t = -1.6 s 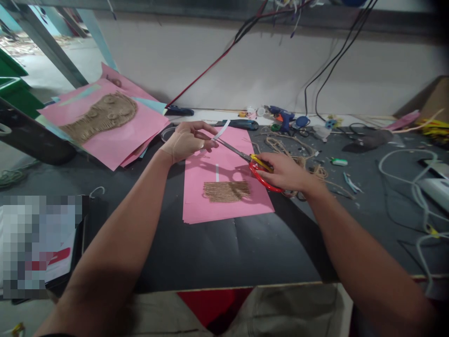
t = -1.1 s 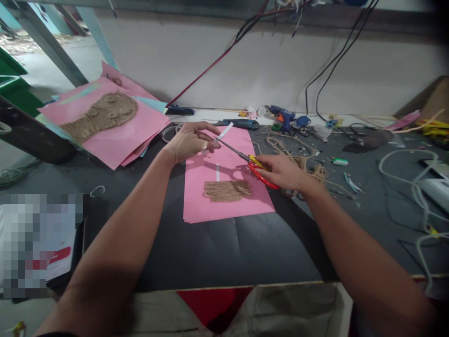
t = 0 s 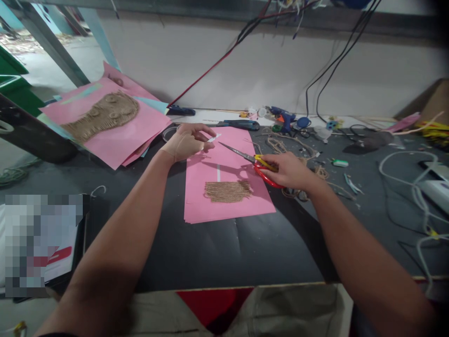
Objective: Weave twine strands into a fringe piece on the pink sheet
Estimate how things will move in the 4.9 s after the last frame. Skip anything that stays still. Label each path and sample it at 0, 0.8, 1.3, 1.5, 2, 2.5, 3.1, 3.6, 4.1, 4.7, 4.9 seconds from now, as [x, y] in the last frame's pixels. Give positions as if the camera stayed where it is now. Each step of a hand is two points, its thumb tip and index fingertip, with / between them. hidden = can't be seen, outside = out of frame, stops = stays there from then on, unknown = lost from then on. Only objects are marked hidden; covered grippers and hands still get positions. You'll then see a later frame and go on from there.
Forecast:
red and yellow handled scissors: [254, 161] [272, 159] stops
thin white tape roll: [201, 136] [235, 147] [229, 146] [213, 144] hidden hidden hidden [211, 146] stops
short white tape strip: [215, 138] [241, 155] [245, 156] [240, 160] [236, 165] [237, 167] [235, 168] stops
left hand: [215, 148]/[216, 139] [230, 162]/[232, 157] [222, 157]/[228, 154] [212, 154]/[214, 149] [237, 157]/[237, 151] [238, 161]/[238, 155] [236, 161]/[237, 155] [233, 163]/[235, 158] stops
right hand: [260, 171]/[262, 171] [250, 153]/[254, 159] [245, 160]/[248, 155] [240, 166]/[240, 159] [236, 170]/[236, 167] [237, 171]/[238, 173] [235, 174]/[236, 178] [235, 175]/[236, 179] [235, 176]/[236, 178] [234, 177]/[237, 174] [234, 177]/[237, 173]

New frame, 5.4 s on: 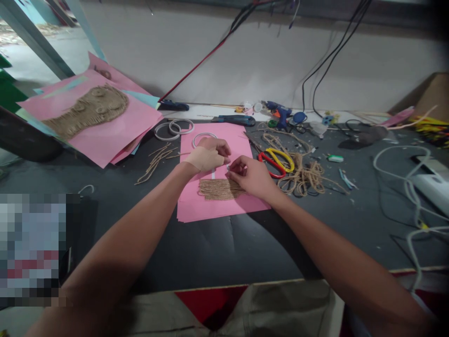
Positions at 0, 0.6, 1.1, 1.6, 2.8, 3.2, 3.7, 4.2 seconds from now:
left hand: [225, 161]/[228, 157] [218, 144]/[219, 142] [209, 149]/[209, 146] stops
right hand: [228, 174]/[231, 171] [229, 173]/[225, 174] [228, 173]/[224, 166] [231, 170]/[232, 159] [211, 194]/[210, 181] [210, 192]/[210, 181] [212, 188]/[210, 182] [220, 163]/[213, 163]

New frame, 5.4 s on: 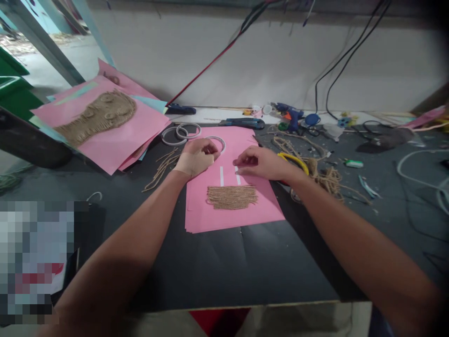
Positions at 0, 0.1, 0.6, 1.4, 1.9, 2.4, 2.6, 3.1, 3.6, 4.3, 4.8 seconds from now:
left hand: [217, 154]/[217, 154] [217, 155]/[217, 154] [219, 168]/[218, 163] [218, 172]/[221, 167] [224, 174]/[228, 166] [226, 175]/[231, 166] [227, 176]/[234, 166] [230, 178]/[236, 168] [228, 178]/[233, 172] [223, 173]/[227, 169] [222, 173]/[227, 168]
right hand: [238, 172]/[237, 166] [238, 171]/[237, 165] [238, 171]/[237, 166] [239, 171]/[237, 166] [240, 169]/[236, 167] [241, 170]/[235, 168] [241, 171]/[239, 165] [242, 171]/[241, 164] [244, 169]/[240, 166] [237, 172]/[241, 176] [238, 173]/[237, 168]

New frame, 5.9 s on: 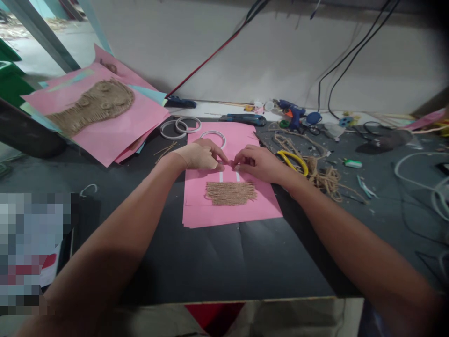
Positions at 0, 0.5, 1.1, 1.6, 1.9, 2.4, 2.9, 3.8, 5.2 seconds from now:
right hand: [235, 168]/[234, 165] [239, 164]/[236, 155] [240, 163]/[232, 159] [240, 164]/[232, 159] [240, 165]/[231, 157] stops

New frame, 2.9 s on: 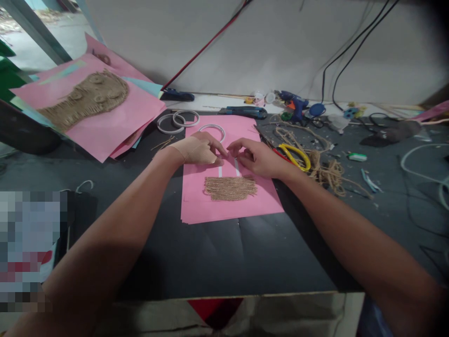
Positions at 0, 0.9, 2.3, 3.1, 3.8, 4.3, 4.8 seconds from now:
short white tape strip: [237, 168] [237, 168] [237, 167] [254, 169] hidden hidden [214, 311]
right hand: [240, 160]/[229, 151] [241, 159]/[229, 151] [239, 157]/[228, 151] [259, 158]/[250, 152] outside unknown

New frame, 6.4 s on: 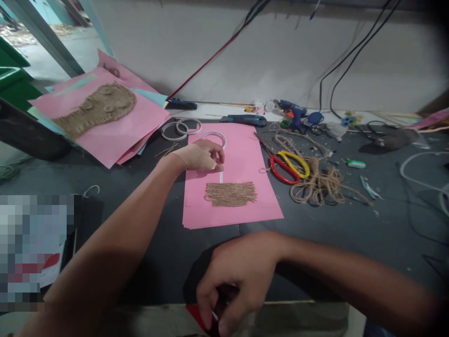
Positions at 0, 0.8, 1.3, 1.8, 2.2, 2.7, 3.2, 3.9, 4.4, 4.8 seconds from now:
left hand: [219, 170]/[221, 164] [219, 169]/[220, 164] [219, 169]/[217, 166] [219, 169]/[220, 165] [219, 169]/[219, 165] [220, 147]/[216, 150] [218, 142]/[213, 147] [226, 126]/[218, 137] [229, 140]/[220, 148] [229, 139]/[221, 147]
right hand: outside/[215, 333] outside/[215, 331] outside/[215, 332] outside/[214, 334] outside/[214, 332] [229, 257]/[221, 252] [230, 165]/[223, 165] [230, 165]/[218, 165] stops

